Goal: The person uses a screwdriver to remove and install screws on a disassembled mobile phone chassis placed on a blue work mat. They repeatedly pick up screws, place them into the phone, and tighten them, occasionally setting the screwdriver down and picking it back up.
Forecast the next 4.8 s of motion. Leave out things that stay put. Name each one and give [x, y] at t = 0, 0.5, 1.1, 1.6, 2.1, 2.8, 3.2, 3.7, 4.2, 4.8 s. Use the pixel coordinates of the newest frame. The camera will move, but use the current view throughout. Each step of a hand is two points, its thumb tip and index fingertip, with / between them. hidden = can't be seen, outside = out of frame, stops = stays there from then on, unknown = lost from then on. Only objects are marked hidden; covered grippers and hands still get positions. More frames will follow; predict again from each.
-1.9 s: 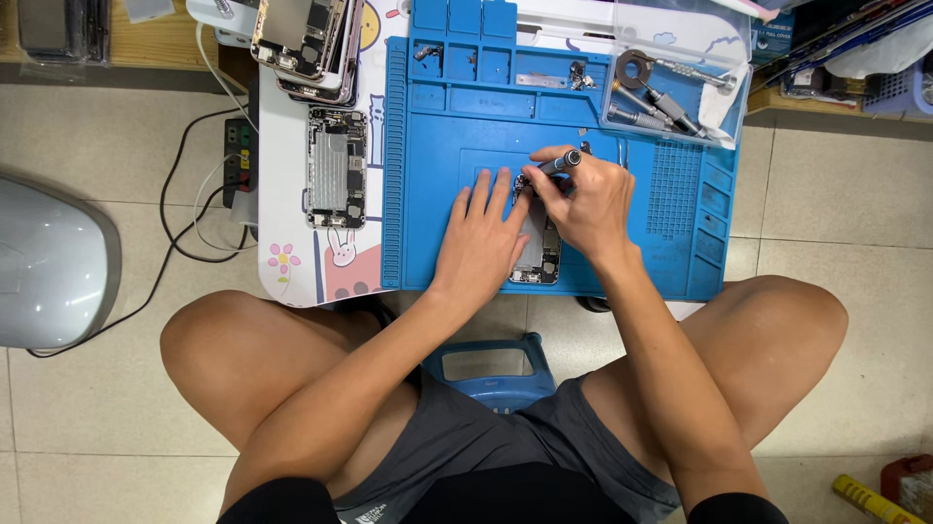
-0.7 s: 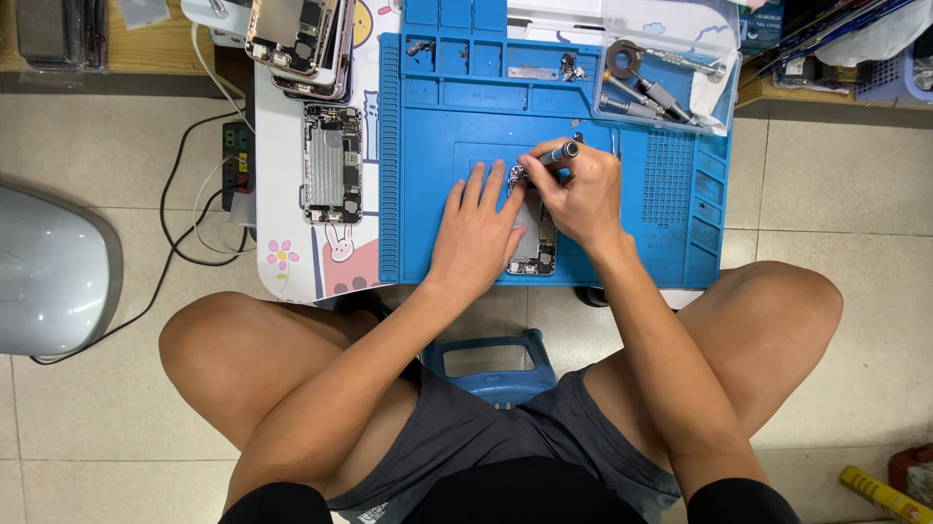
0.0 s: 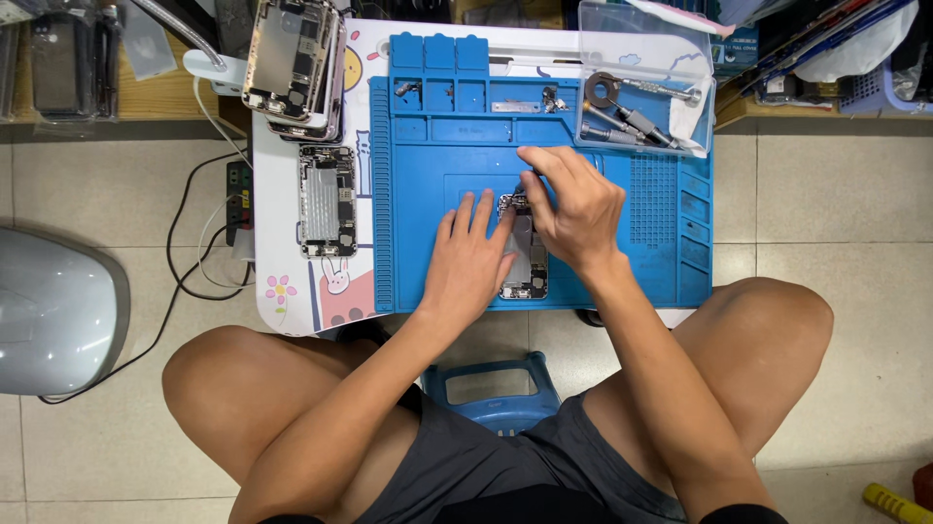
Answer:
right hand: [524, 168]/[516, 151] [515, 170]/[518, 170] [514, 181]/[524, 180] [508, 182]/[521, 180] [513, 183]/[521, 169] [521, 173]/[525, 171] [514, 171]/[522, 159] [519, 179]/[513, 172] [526, 172]/[520, 164] [520, 177]/[530, 182]

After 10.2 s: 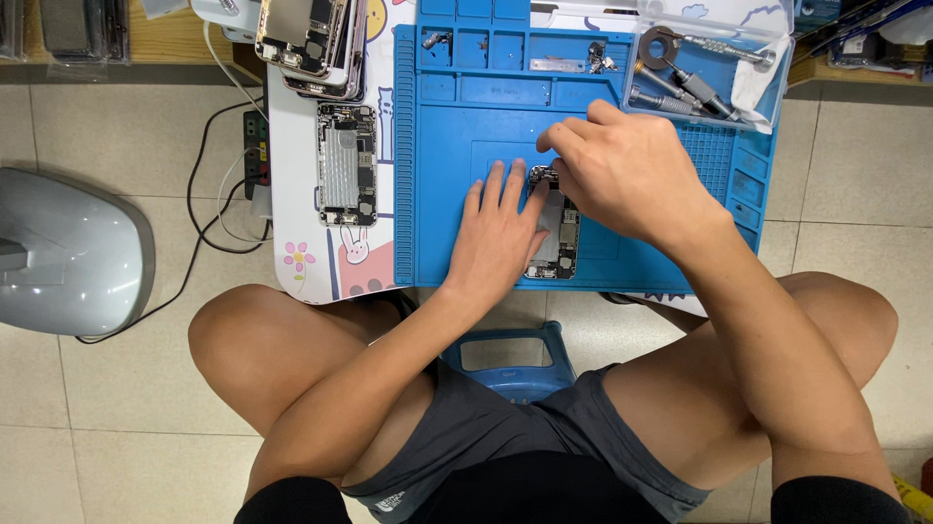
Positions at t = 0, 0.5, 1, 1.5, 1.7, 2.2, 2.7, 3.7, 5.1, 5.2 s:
blue precision screwdriver: hidden hidden hidden hidden hidden [565, 142] [572, 138] [573, 138] [717, 63] [717, 63]
left hand: [547, 231]/[543, 184] [550, 252]/[550, 212] [555, 285]/[562, 259] [550, 268]/[547, 256] [561, 274]/[559, 261] [565, 249]/[564, 242] [535, 223]/[539, 234] [536, 231]/[540, 240] [539, 287]/[558, 269] [543, 288]/[561, 269]
right hand: [558, 163]/[570, 164] [553, 147]/[561, 148] [550, 147]/[562, 139] [554, 152]/[565, 147] [562, 150]/[572, 146] [554, 129]/[556, 106] [565, 125]/[563, 113] [570, 119]/[562, 102] [727, 76]/[720, 63] [728, 78]/[718, 66]

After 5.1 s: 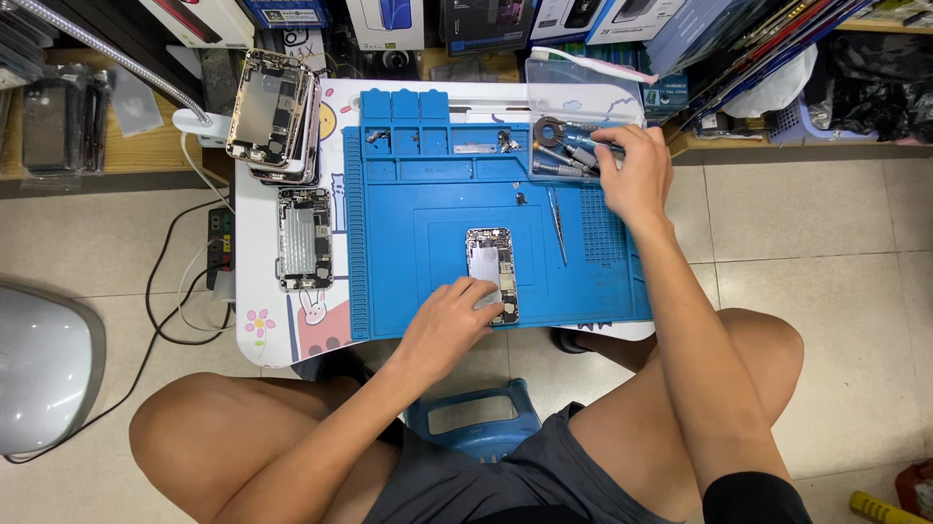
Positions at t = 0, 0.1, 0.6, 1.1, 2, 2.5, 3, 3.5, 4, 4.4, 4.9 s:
thick gray metal screwdriver: [583, 156] [583, 156] [588, 159] [621, 149] [523, 201] [492, 215] [489, 218] [485, 219] [478, 217] [471, 223] [476, 225]
left hand: [484, 330]/[497, 312] [487, 330]/[499, 311] [484, 285]/[471, 253] [487, 274]/[475, 235] stops
right hand: [600, 149]/[593, 140] [602, 150]/[592, 142] [599, 168]/[606, 167] [607, 147]/[609, 149] [521, 211]/[523, 205] [490, 227]/[494, 216] [485, 230]/[488, 219] [481, 230]/[483, 218] [480, 222]/[491, 209] [473, 228]/[475, 215] [496, 233]/[485, 227]

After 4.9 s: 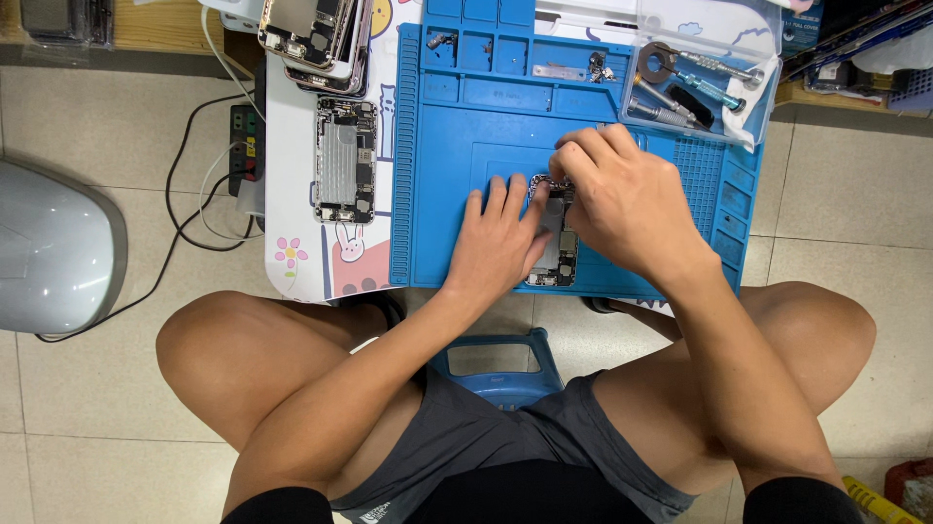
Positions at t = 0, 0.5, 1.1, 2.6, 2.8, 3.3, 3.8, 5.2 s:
blue precision screwdriver: [710, 90] [710, 90] [710, 90] [710, 90] [710, 90] [718, 81] [827, 94] [619, 194]
thick gray metal screwdriver: [566, 180] [571, 183] [618, 172] [716, 91] [710, 95] [708, 103] stops
left hand: [551, 234]/[542, 188] [550, 234]/[543, 188] [550, 234]/[534, 193] [552, 212]/[551, 181] [561, 197]/[553, 183] [543, 179]/[547, 180] [555, 187]/[553, 184] [526, 208]/[525, 184]
right hand: [578, 188]/[569, 179] [568, 187]/[569, 171] [606, 176]/[616, 161] [705, 100]/[715, 80] [699, 108]/[709, 88] [729, 104]/[732, 90] [805, 98]/[817, 82] [602, 183]/[593, 184]

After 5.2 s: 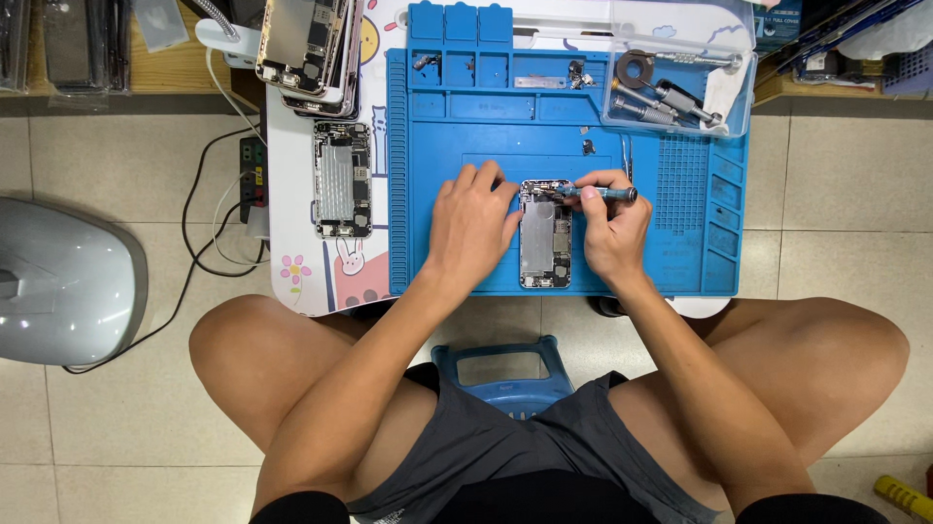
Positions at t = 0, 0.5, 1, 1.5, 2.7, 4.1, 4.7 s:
blue precision screwdriver: [601, 194] [625, 188] [635, 205] [636, 206] [582, 163] [567, 169] [565, 171]
left hand: [516, 215]/[513, 192] [568, 211]/[570, 186] [567, 231]/[566, 220] [562, 233]/[558, 225] [542, 239]/[526, 197] stops
right hand: [586, 184]/[578, 186] [612, 180]/[608, 184] [623, 196]/[622, 198] [616, 199]/[620, 199] [557, 161]/[562, 167] [546, 172]/[550, 172] [544, 173]/[549, 172]

